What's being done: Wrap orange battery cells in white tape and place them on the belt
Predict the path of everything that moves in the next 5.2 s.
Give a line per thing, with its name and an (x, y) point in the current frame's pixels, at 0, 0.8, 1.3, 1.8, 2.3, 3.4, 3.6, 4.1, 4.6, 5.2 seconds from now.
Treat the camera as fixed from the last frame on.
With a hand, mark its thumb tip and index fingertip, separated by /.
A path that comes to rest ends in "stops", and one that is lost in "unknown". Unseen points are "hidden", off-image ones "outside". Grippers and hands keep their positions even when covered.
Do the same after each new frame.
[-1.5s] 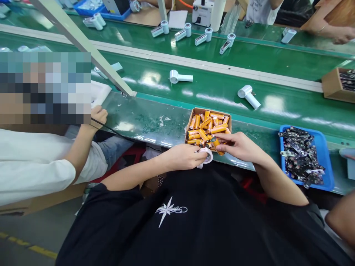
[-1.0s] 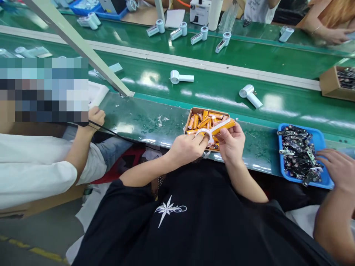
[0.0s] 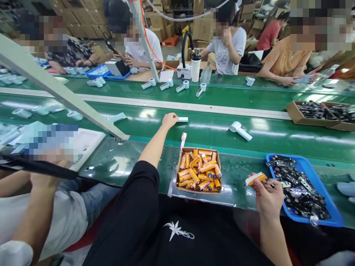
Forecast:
small white tape roll: (184, 136) (184, 136) (184, 136) (184, 136) (184, 136) (184, 136) (184, 136) (195, 139) (200, 141) (191, 184)
orange battery cell: (256, 179) (244, 162) (252, 161) (260, 149) (223, 122) (225, 130) (229, 138) stops
light blue handheld fan housing: (179, 119) (194, 126) (208, 119) (215, 126) (216, 127) (219, 127) (223, 134) stops
left hand: (178, 120)/(178, 121) (195, 124)/(197, 122) (203, 119)/(203, 114) (203, 128)/(207, 130) (208, 130)/(209, 130) (213, 125)/(214, 121) (190, 141)/(196, 142) (193, 141)/(193, 142) (203, 142)/(199, 141) (181, 198)/(184, 193)
right hand: (255, 181)/(267, 183) (242, 170)/(251, 170) (246, 170)/(254, 172) (247, 159)/(253, 154) (218, 126)/(220, 120) (223, 136)/(219, 130) (231, 149)/(228, 143) (223, 159)/(220, 155) (204, 162)/(200, 159) (199, 193)/(198, 168)

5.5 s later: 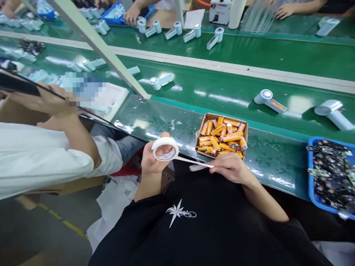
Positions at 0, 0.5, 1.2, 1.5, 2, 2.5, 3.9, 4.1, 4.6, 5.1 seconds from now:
small white tape roll: (165, 149) (176, 150) (186, 154) (199, 155) (212, 161) (214, 154) (220, 164) hidden hidden hidden
orange battery cell: hidden hidden (223, 130) (233, 139) (227, 151) (226, 145) (225, 165) (222, 168) (238, 161) (263, 142)
left hand: (157, 159)/(162, 158) (166, 149)/(174, 153) (183, 150)/(183, 156) (196, 151)/(195, 159) (209, 154)/(206, 165) (211, 151)/(209, 158) (224, 162)/(226, 157) (224, 163)/(224, 161) (205, 97)/(204, 95) unknown
right hand: (210, 172)/(205, 170) (210, 147)/(208, 140) (220, 134)/(220, 123) (230, 145)/(235, 137) (225, 158)/(231, 155) (223, 155)/(220, 142) (223, 175)/(224, 161) (220, 175)/(218, 162) (237, 168)/(240, 152) (261, 145)/(266, 131)

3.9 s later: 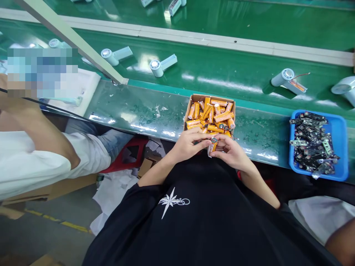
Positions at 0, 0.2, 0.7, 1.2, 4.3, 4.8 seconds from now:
orange battery cell: (213, 146) (210, 148) (226, 140) (249, 117) hidden hidden
left hand: (211, 142)/(214, 137) (212, 143)/(212, 142) (189, 75)/(188, 74) unknown
right hand: (211, 155)/(212, 142) (209, 156)/(206, 144) (225, 147)/(227, 131) (248, 120)/(253, 106) unknown

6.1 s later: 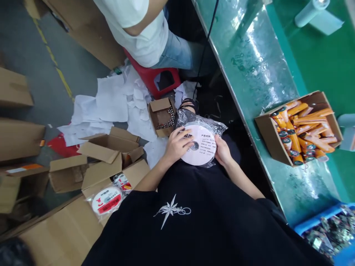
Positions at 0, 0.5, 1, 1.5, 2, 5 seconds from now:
large white tape roll: (197, 145) (193, 141) (186, 137) (185, 136) (182, 133) (209, 140)
clear plastic wrapper: (201, 134) (198, 138) (190, 134) (188, 132) (186, 130) hidden
left hand: (194, 143)/(195, 139) (185, 140)/(186, 141) (169, 138)/(170, 139) (168, 136)/(169, 137) (178, 151)/(179, 147) (145, 163)/(134, 159)
right hand: (217, 134)/(210, 137) (212, 130)/(205, 134) (208, 135)/(209, 125) (191, 148)/(187, 150) (186, 151)/(182, 146) (217, 138)/(220, 127)

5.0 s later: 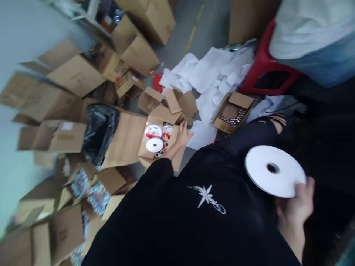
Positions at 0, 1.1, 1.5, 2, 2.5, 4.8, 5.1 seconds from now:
large white tape roll: (275, 170) (275, 150) (270, 147) (294, 202) (278, 185) outside outside
left hand: (198, 133)/(193, 123) (264, 155)/(262, 151) (255, 153)/(259, 150) (302, 201)/(305, 193) (306, 197)/(301, 193) unknown
right hand: (292, 178)/(306, 171) (242, 160)/(255, 151) (258, 154)/(265, 148) (297, 209)/(298, 200) (309, 204)/(298, 199) outside unknown

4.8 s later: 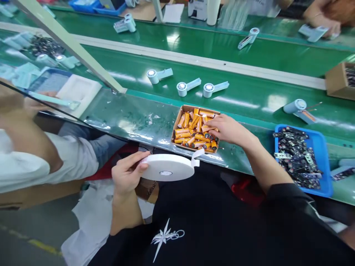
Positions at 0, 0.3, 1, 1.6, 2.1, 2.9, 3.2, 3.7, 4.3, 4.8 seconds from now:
large white tape roll: (166, 168) (168, 165) (175, 169) (174, 169) (174, 169) (148, 147) (130, 134) stops
orange battery cell: hidden hidden (200, 140) (190, 150) (189, 146) (264, 122) (262, 147) (301, 132) (251, 101) (255, 103)
light blue handheld fan housing: (214, 89) (214, 89) (214, 89) (214, 89) (214, 89) (214, 89) (214, 89) (237, 100) (242, 101) (248, 96)
left hand: (148, 162)/(147, 155) (157, 149)/(161, 146) (180, 149)/(185, 146) (179, 149)/(185, 148) (182, 150)/(185, 150) (142, 130)/(144, 128) (170, 94)/(169, 92) (235, 103)/(238, 101) (245, 97)/(245, 99) (252, 98)/(257, 92)

